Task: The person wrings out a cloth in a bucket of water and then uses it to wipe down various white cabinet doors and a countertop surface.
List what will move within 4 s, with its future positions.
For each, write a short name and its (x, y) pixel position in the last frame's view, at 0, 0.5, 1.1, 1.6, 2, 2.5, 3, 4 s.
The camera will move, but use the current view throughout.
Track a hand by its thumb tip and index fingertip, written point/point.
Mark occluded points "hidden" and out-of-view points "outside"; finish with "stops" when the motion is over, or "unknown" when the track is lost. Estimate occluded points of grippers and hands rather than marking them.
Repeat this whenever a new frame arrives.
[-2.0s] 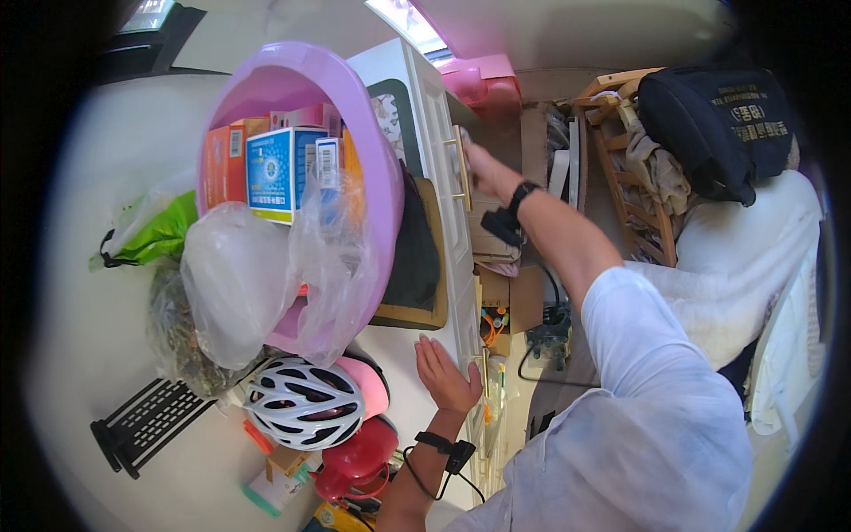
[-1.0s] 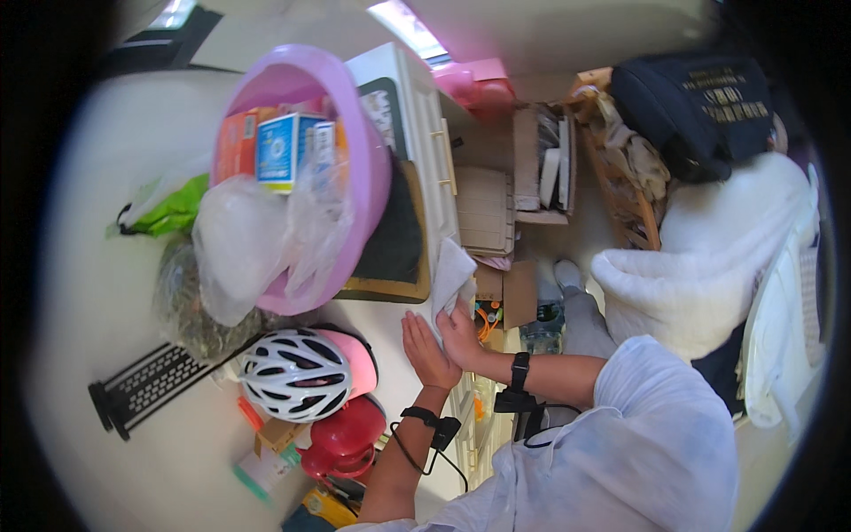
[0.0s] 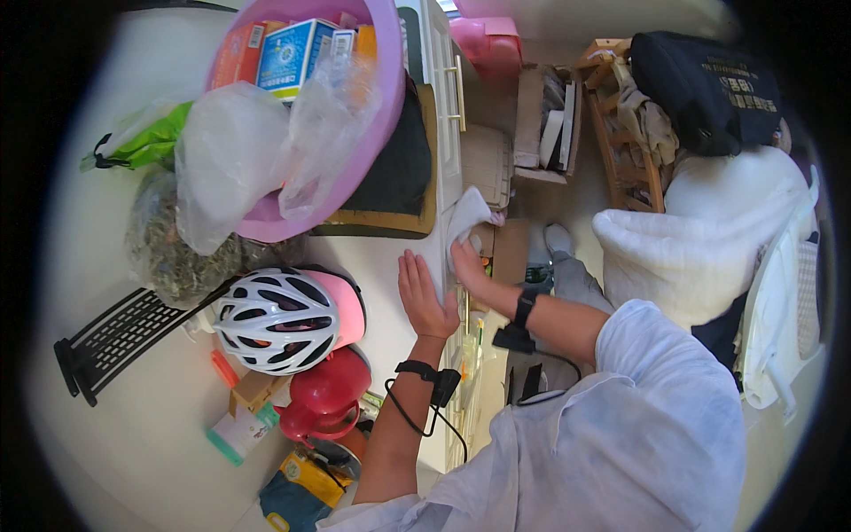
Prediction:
white cleaning cloth: (467, 217) (453, 201) (468, 273) (472, 329) (467, 329) (437, 345) (418, 348) (404, 244)
right hand: (449, 238)/(446, 234) (442, 231)/(438, 222) (463, 250)/(444, 264) (462, 316)/(453, 327) (449, 342)/(447, 356) (429, 384)/(433, 369) (435, 375)/(420, 357) (411, 272)/(389, 237)

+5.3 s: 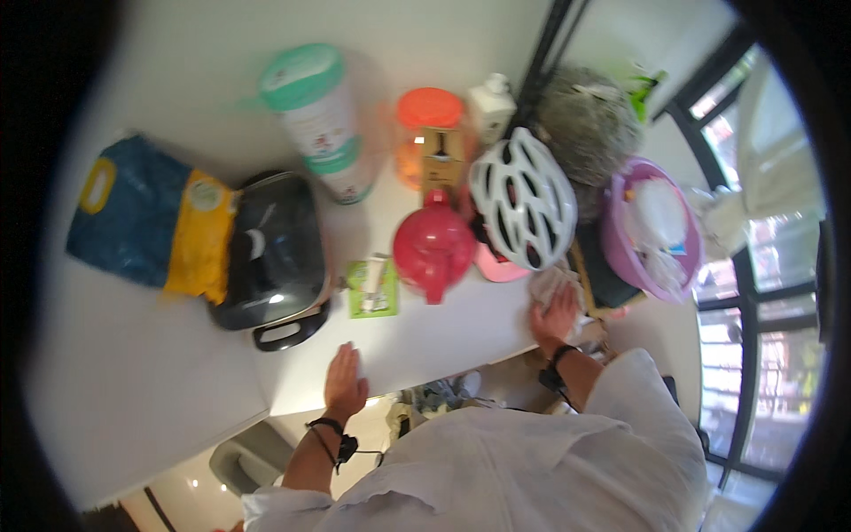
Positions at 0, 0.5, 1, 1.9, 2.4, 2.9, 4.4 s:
white cleaning cloth: (555, 289) (558, 288) (454, 323) (395, 342) (377, 358) (352, 360) (297, 241)
left hand: (361, 380)/(354, 351) (365, 378)/(357, 350) (378, 368)/(369, 342) (262, 453)/(266, 446) (174, 485)/(147, 496) (144, 456)/(110, 480) (273, 298)/(251, 268)
right hand: (535, 306)/(558, 282) (539, 302)/(560, 279) (439, 352)/(453, 329) (385, 366)/(395, 342) (364, 387)/(367, 361) (343, 391)/(337, 357) (292, 269)/(298, 239)

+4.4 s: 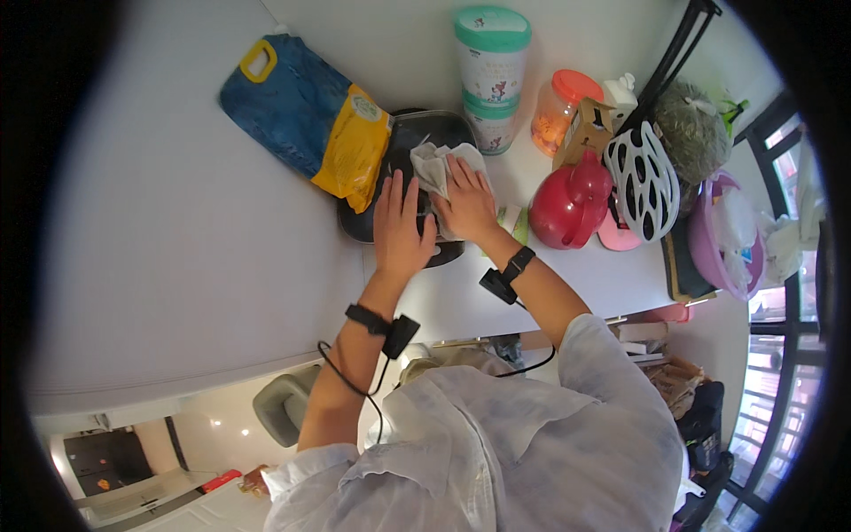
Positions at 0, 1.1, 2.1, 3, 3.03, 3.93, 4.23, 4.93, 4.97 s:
white cleaning cloth: (445, 173) (439, 156) (444, 201) (451, 176) (455, 178) (446, 201) (435, 203) stops
blue and yellow refill pouch: (310, 120) (310, 120) (310, 120) (310, 120) (310, 120) (310, 120) (312, 113) (333, 111) (325, 113)
left hand: (424, 217)/(412, 182) (424, 196)/(416, 181) (417, 198)/(411, 179) (419, 201)/(408, 181) (424, 199)/(412, 180) (440, 204)/(432, 186) (338, 171)/(293, 170) (300, 128)/(304, 131) (293, 131)/(296, 133)
right hand: (436, 199)/(446, 172) (436, 171)/(445, 143) (443, 220)/(447, 190) (434, 197)/(442, 173) (437, 206)/(443, 180) (431, 246)/(425, 218) stops

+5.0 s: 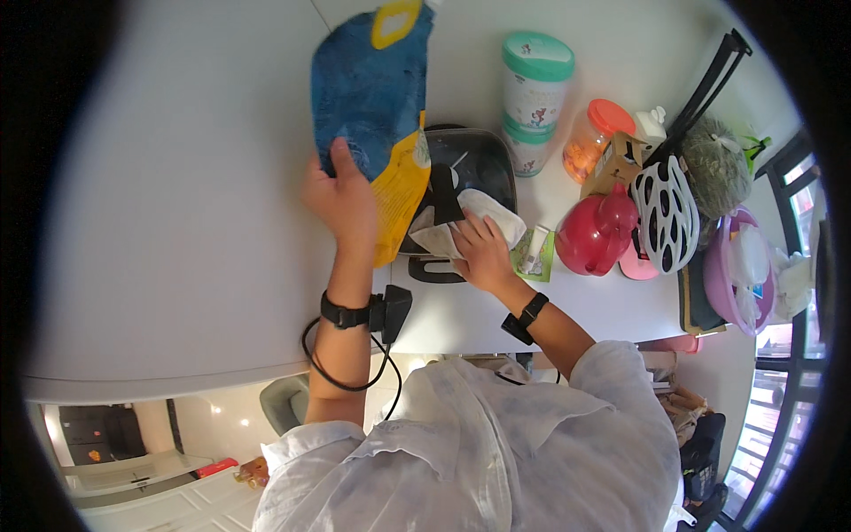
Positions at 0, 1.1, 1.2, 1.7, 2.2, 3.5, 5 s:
white cleaning cloth: (472, 225) (567, 258) (567, 258) (567, 258) (470, 237) (420, 252) (440, 258)
blue and yellow refill pouch: (375, 122) (550, 286) (569, 296) (602, 279) (610, 271) stops
black power cord: hidden (375, 176) (375, 176) (375, 176) (375, 176) (407, 143) (542, 199)
left hand: (342, 137)/(344, 139) (485, 271)/(488, 266) (507, 283)/(509, 280) (543, 275)/(548, 261) (495, 264)/(490, 228) (474, 273)/(474, 238) (470, 271)/(470, 236)
right hand: (460, 261)/(454, 230) (588, 303)/(587, 290) (605, 308)/(604, 299) (633, 293)/(649, 290) (541, 321)/(544, 314) (432, 127)/(424, 122) (556, 159)/(548, 148)

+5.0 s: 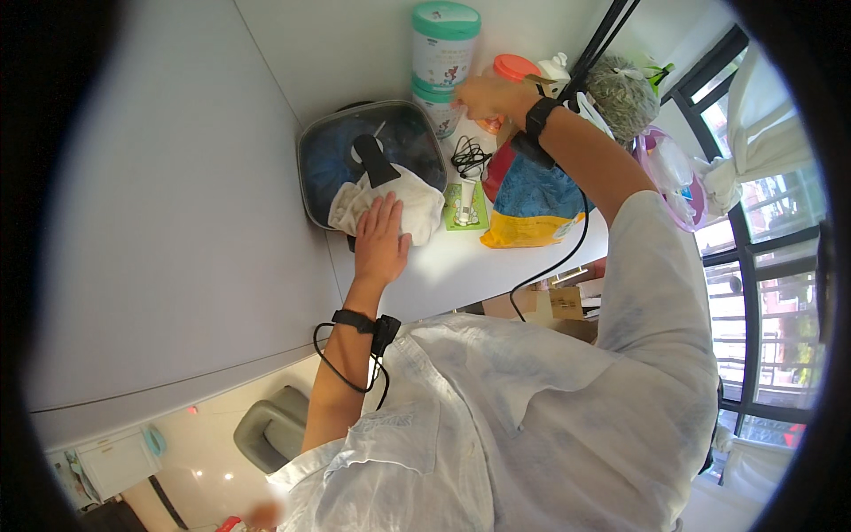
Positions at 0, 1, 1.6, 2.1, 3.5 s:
white cleaning cloth: (388, 206) (333, 173) (344, 122) (311, 151) (420, 136)
left hand: (406, 237)/(399, 202) (321, 165)/(303, 159) (342, 128)/(344, 116) (304, 147)/(299, 132) (402, 137)/(381, 115)
right hand: (468, 113)/(458, 105) (358, 176)/(358, 163) (351, 184)/(351, 168) (347, 182)/(345, 164) (428, 221)/(435, 197)

